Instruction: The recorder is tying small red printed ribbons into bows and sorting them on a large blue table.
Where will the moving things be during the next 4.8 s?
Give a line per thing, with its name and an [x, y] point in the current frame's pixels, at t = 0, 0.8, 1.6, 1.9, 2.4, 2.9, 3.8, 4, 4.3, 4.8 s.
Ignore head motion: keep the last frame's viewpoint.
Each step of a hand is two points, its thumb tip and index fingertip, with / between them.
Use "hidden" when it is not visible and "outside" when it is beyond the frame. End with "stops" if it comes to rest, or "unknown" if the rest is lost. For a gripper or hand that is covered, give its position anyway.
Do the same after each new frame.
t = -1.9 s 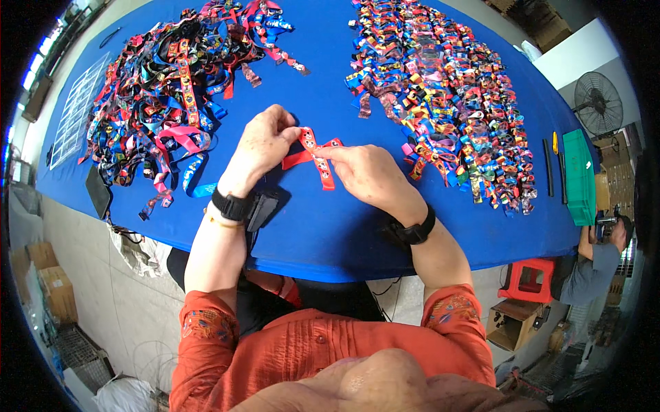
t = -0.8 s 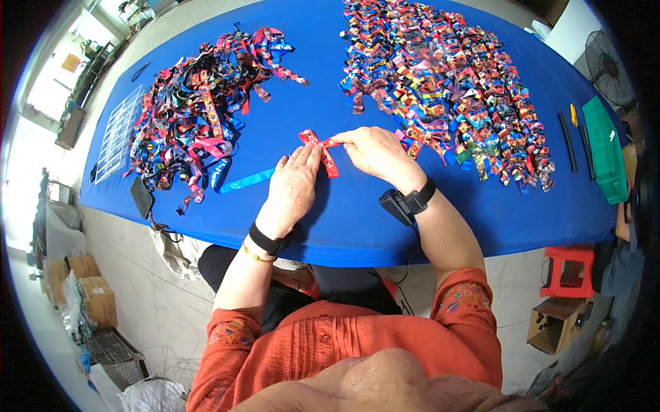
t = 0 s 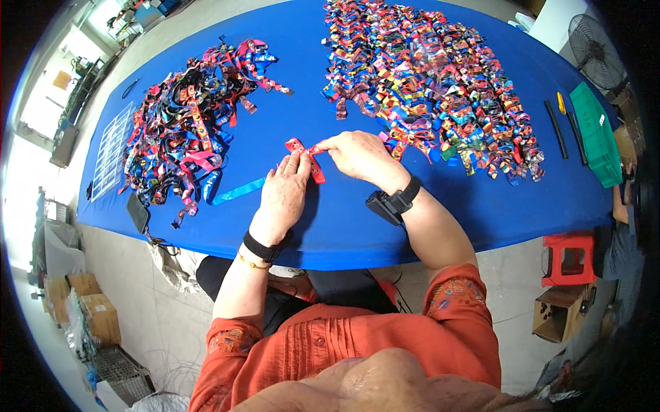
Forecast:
red printed ribbon bow: [307, 154] [308, 155] [307, 155] [307, 155] [305, 155] [305, 154] [316, 169] [319, 172] stops
left hand: [292, 184]/[304, 154] [296, 184]/[303, 154] [295, 185]/[303, 154] [294, 186]/[303, 154] [292, 186]/[301, 153] [290, 187]/[299, 150] [296, 198]/[309, 164] [307, 200]/[313, 168] stops
right hand: [331, 149]/[320, 150] [330, 152]/[318, 151] [328, 152]/[318, 151] [328, 153]/[319, 151] [328, 153]/[318, 151] [328, 152]/[319, 151] [325, 146]/[319, 144] [322, 160]/[313, 158] [327, 168]/[315, 164] [323, 163]/[316, 158]

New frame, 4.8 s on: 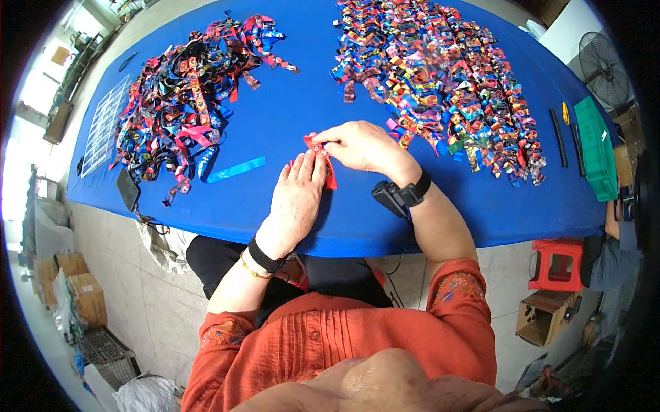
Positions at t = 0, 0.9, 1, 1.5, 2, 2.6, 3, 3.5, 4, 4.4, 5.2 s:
red printed ribbon bow: [323, 154] [331, 145] [331, 139] [326, 112] [326, 113] [327, 113] [328, 113] [326, 122] [325, 123] [323, 118] [323, 117]
left hand: [306, 187]/[318, 152] [320, 136]/[315, 129] [328, 137]/[325, 134] [316, 106]/[323, 108] [319, 117]/[321, 118] [319, 121]/[322, 117] [318, 119]/[324, 117] [319, 120]/[322, 122] [319, 121]/[321, 124] [317, 118]/[320, 120] [317, 118]/[322, 116]
right hand: [327, 145]/[319, 140] [329, 129]/[332, 130] [330, 122]/[332, 119] [336, 113]/[339, 102] [329, 119]/[327, 121] [328, 115]/[328, 122] [328, 116]/[328, 123] [337, 111]/[337, 119] [336, 111]/[338, 124] [329, 118]/[329, 123] [331, 117]/[329, 118]

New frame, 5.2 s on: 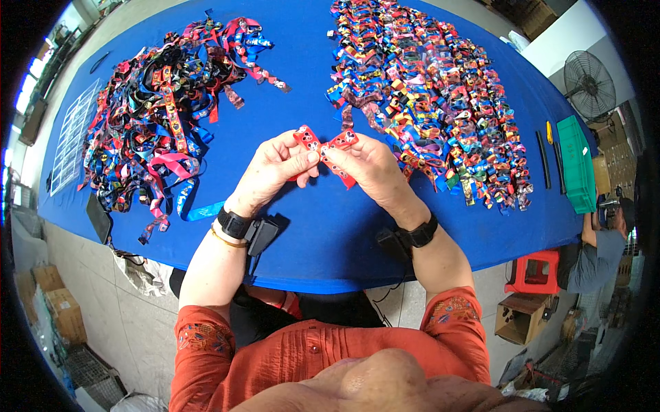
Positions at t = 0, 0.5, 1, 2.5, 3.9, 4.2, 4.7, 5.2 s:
red printed ribbon bow: [322, 150] [320, 149] [329, 145] [333, 141] [359, 109] stops
left hand: [316, 153]/[320, 149] [313, 149]/[315, 147] [314, 153]/[317, 149] [315, 151]/[319, 149] [324, 158]/[330, 156] [323, 160]/[329, 157] stops
right hand: [331, 151]/[328, 151] [330, 153]/[330, 147] [336, 147]/[336, 144] [343, 144]/[347, 142] [374, 113]/[390, 101] [374, 111]/[379, 101] [369, 122]/[369, 112] [358, 130]/[360, 122]

